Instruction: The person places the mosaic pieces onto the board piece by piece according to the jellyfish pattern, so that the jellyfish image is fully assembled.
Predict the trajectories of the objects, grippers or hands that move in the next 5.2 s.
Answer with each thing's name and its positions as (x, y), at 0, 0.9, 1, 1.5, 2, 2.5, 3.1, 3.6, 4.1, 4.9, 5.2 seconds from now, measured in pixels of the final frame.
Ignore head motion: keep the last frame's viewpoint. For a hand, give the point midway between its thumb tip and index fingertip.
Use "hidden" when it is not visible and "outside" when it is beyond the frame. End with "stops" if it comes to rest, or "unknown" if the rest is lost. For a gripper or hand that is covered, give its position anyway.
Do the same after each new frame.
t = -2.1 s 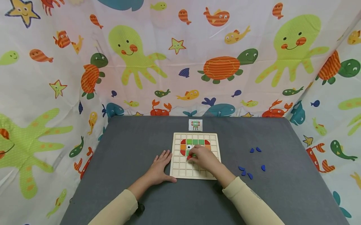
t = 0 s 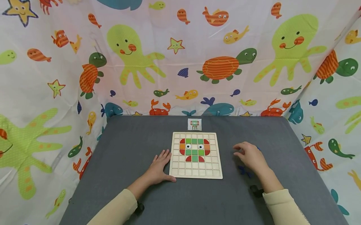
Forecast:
blue half-circle mosaic piece: hidden (257, 148) (257, 148) (257, 149) (258, 149) (255, 149) (234, 149) (213, 156) (203, 163) stops
right hand: (234, 151) (255, 148) (256, 148) (258, 148) (256, 149) (254, 150) (233, 150) (211, 157) (203, 164) (202, 165) (210, 159)

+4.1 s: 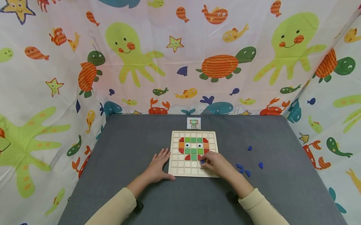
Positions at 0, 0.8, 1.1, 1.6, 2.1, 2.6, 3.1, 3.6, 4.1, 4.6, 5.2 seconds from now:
blue half-circle mosaic piece: (250, 148) (250, 148) (250, 148) (250, 148) (251, 147) (250, 147) (242, 145) (219, 154) (205, 166) (202, 170) (202, 170)
right hand: (202, 163) (201, 164) (209, 158) (237, 148) (249, 147) (248, 147) (240, 146) (218, 155) (205, 167) (202, 171) (202, 171)

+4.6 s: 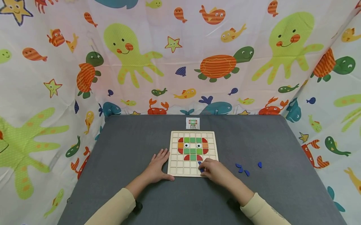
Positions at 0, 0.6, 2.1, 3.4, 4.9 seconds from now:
blue half-circle mosaic piece: (259, 165) (259, 165) hidden (259, 163) (250, 158)
right hand: (201, 171) (201, 171) (239, 163) (260, 161) (249, 159)

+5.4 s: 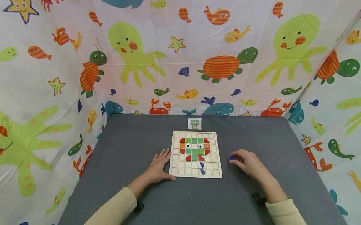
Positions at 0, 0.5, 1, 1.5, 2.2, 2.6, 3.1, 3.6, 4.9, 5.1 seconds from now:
blue half-circle mosaic piece: (232, 158) (213, 159) (199, 162) (195, 164) stops
blue half-circle mosaic piece: (249, 174) (249, 174) (249, 174) (249, 174) (249, 174) (249, 174) hidden hidden (237, 165) (231, 164)
right hand: (231, 159) (212, 160) (198, 162) (194, 164) (195, 164) (197, 162) (218, 161) (244, 167) (235, 165) (229, 164)

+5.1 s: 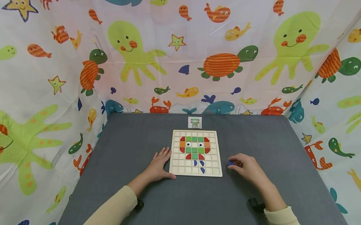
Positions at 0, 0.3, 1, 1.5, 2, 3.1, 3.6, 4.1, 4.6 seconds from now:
blue half-circle mosaic piece: (231, 163) (224, 163) (203, 163) (196, 168) stops
right hand: (229, 163) (222, 162) (202, 164) (196, 168) (195, 169) (201, 165) (235, 163) (236, 163) (238, 162)

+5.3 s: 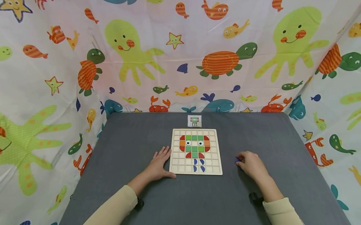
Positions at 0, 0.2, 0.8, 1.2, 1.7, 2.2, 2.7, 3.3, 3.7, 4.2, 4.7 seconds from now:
blue half-circle mosaic piece: (238, 159) (239, 160) (232, 157) (215, 156) (200, 158) (191, 160) (189, 161) stops
right hand: (237, 160) (237, 160) (231, 157) (214, 156) (200, 158) (191, 161) (189, 161) (196, 159) (213, 158) (235, 163) (241, 168)

